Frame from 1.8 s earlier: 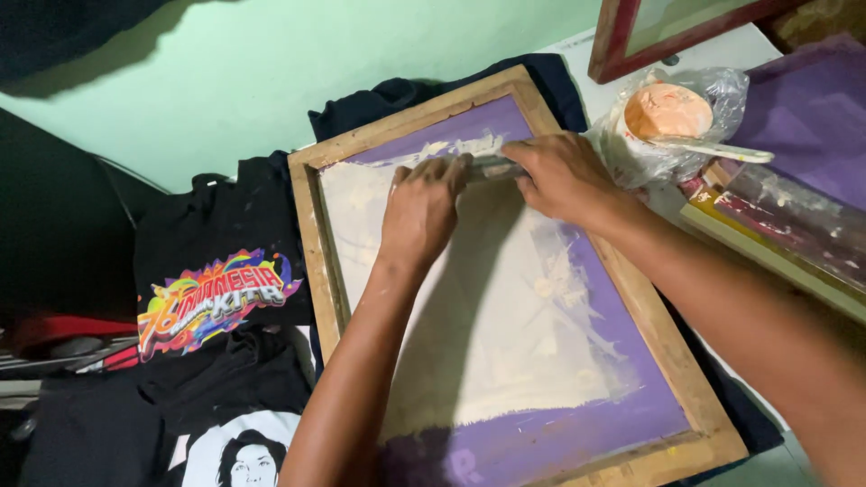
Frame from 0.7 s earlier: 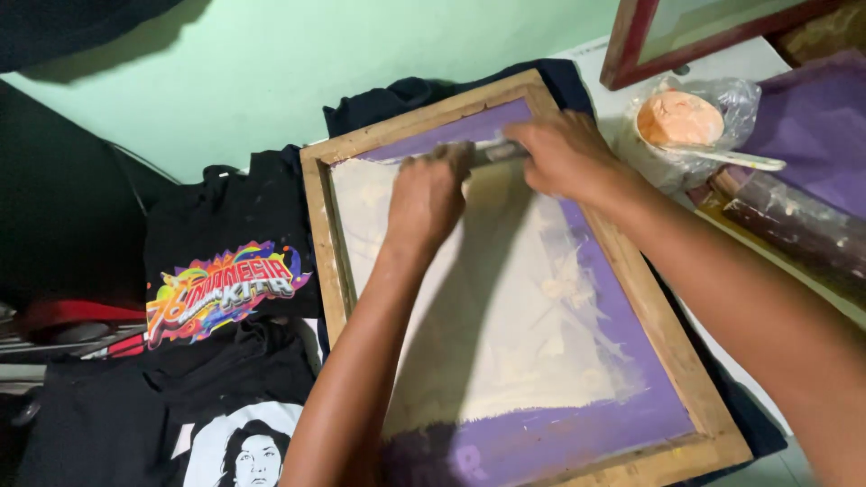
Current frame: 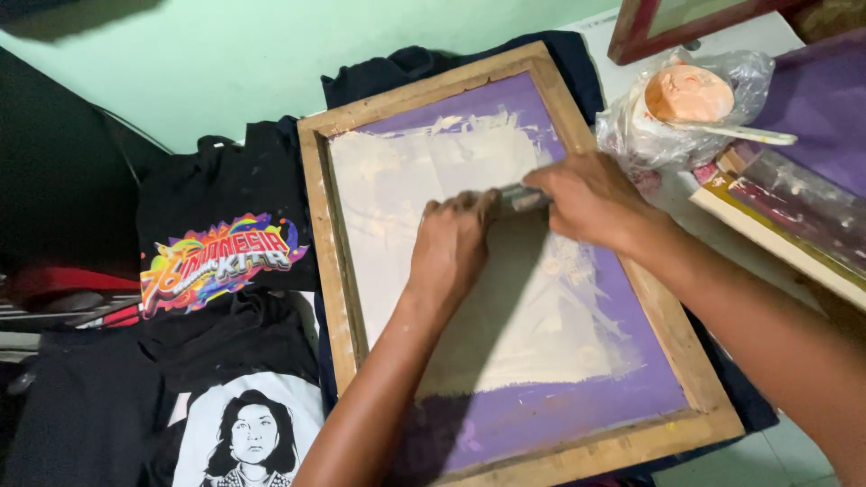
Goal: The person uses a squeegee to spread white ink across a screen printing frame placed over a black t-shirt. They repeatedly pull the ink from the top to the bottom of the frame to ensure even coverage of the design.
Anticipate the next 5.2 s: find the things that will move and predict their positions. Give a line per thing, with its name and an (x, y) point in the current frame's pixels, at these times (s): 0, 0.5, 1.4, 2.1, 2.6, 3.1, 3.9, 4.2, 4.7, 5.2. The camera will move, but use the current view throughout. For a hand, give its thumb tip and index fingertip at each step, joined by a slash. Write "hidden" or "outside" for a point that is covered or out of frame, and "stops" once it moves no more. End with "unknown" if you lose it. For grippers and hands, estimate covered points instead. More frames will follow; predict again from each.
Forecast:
small metal squeegee with yellow blade: (516, 200) (555, 320) (432, 177) (426, 191) (401, 161) (436, 261) (391, 228) (387, 202) (399, 263) (360, 161)
left hand: (481, 220)/(496, 200) (518, 357)/(541, 321) (394, 215)/(400, 198) (390, 215)/(399, 201) (368, 177)/(384, 168) (396, 289)/(420, 264) (355, 251)/(366, 246) (340, 238)/(353, 234) (362, 296)/(370, 288) (323, 177)/(331, 160)
right hand: (556, 208)/(535, 200) (611, 335)/(578, 317) (452, 189)/(430, 173) (476, 196)/(450, 185) (433, 164)/(422, 151) (481, 269)/(468, 252) (440, 236)/(426, 221) (406, 213)/(389, 202) (458, 271)/(439, 262) (396, 169)/(376, 149)

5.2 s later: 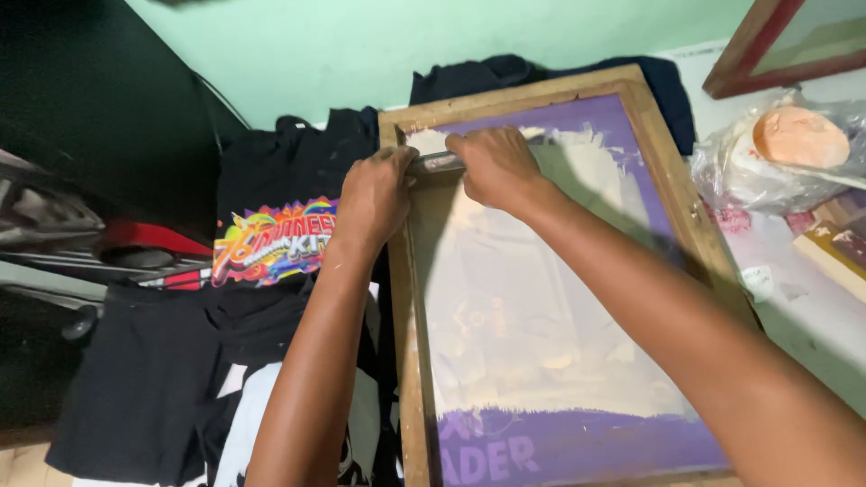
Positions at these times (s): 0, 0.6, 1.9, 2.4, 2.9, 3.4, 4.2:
small metal squeegee with yellow blade: (441, 164) (449, 222) (517, 237) (521, 240) (497, 202) (534, 327) (576, 230)
left hand: (403, 175)/(414, 159) (420, 237)/(430, 223) (481, 272)/(486, 260) (484, 262)/(493, 243) (480, 209)/(477, 207) (494, 367)/(517, 342) (542, 263)/(554, 249)
right hand: (473, 176)/(457, 153) (482, 236)/(481, 223) (554, 251)/(527, 234) (560, 255)/(547, 232) (525, 210)/(513, 199) (581, 341)/(548, 318) (596, 255)/(572, 221)

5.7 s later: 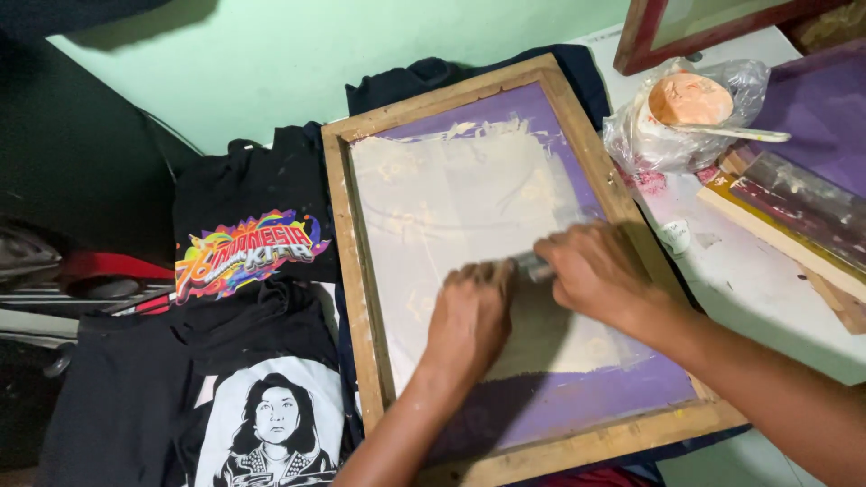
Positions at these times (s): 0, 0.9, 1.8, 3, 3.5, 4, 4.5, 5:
small metal squeegee with yellow blade: (532, 268) (514, 172) (533, 217) (550, 298) (486, 214) (465, 221) (440, 173) (432, 177)
left hand: (498, 293)/(512, 271) (484, 196)/(495, 182) (491, 241)/(489, 246) (517, 331)/(538, 302) (448, 225)/(462, 224) (436, 265)/(437, 253) (412, 196)/(417, 189) (404, 190)/(410, 180)
right hand: (563, 275)/(550, 263) (539, 179)/(520, 159) (567, 231)/(558, 217) (595, 301)/(572, 299) (517, 229)/(500, 206) (500, 241)/(466, 219) (483, 181)/(465, 165) (460, 185)/(453, 170)

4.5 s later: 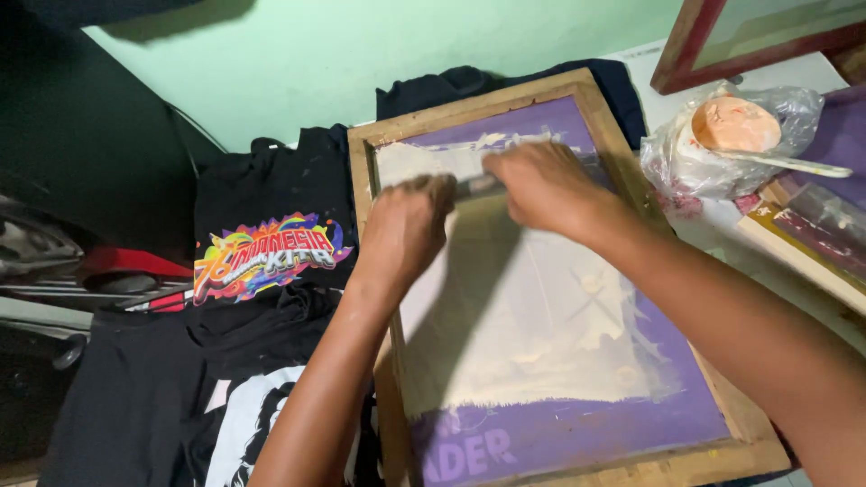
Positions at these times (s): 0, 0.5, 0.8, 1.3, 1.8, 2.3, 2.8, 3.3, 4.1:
small metal squeegee with yellow blade: (472, 187) (460, 189) (479, 242) (517, 366) (417, 185) (438, 226) (434, 251) (409, 174) (444, 308)
left hand: (444, 210)/(449, 202) (433, 201)/(439, 191) (442, 267)/(460, 245) (478, 392)/(492, 363) (385, 207)/(387, 195) (395, 264)/(407, 249) (393, 278)/(405, 268) (370, 200)/(383, 174) (403, 341)/(423, 309)
right hand: (515, 197)/(497, 179) (488, 198)/(481, 182) (508, 251)/(501, 236) (567, 371)/(551, 360) (451, 192)/(431, 175) (473, 234)/(445, 225) (481, 257)/(471, 242) (439, 184)/(426, 167) (494, 310)/(477, 307)

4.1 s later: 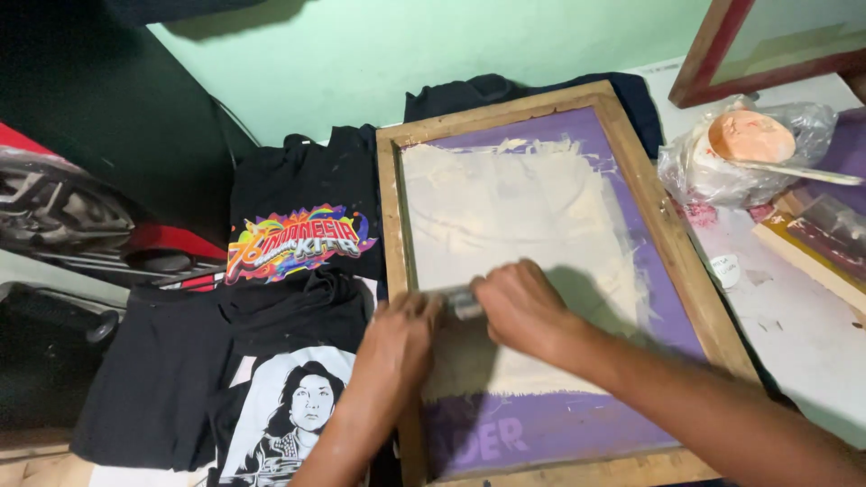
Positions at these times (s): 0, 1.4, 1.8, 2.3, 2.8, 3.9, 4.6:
small metal squeegee with yellow blade: (460, 302) (611, 256) (610, 261) (609, 265) (606, 268) (602, 285) (597, 294)
left hand: (419, 331)/(440, 301) (578, 398)/(596, 345) (567, 400)/(614, 358) (570, 407)/(602, 353) (561, 395)/(601, 352) (534, 384)/(586, 344) (506, 352)/(550, 312)
right hand: (508, 307)/(491, 303) (639, 278)/(649, 256) (636, 278)/(646, 262) (633, 286)/(642, 266) (633, 289)/(637, 270) (630, 302)/(623, 278) (625, 312)/(615, 287)

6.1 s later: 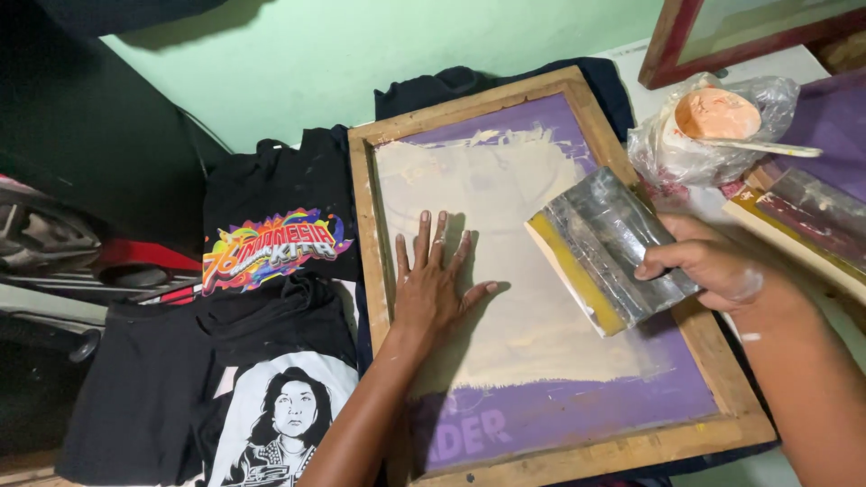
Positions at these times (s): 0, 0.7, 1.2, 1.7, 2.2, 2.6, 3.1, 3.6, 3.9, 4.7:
small metal squeegee with yellow blade: (612, 250) (616, 258) (612, 247) (521, 193) (447, 182) (481, 263) (489, 182) (522, 276) (502, 196) (532, 306)
left hand: (493, 285)/(473, 230) (479, 288)/(464, 260) (463, 288)/(443, 260) (425, 232)/(421, 210) (398, 202)/(395, 152) (419, 213)/(430, 210) (406, 217)/(410, 225) (403, 220)/(404, 221) stops
right hand: (641, 271)/(635, 255) (647, 273)/(634, 260) (644, 267)/(643, 247) (529, 216)/(535, 190) (469, 191)/(456, 181) (514, 270)/(487, 255) (511, 198)/(493, 174) (554, 286)/(522, 276) (542, 208)/(511, 182) (573, 318)/(534, 298)

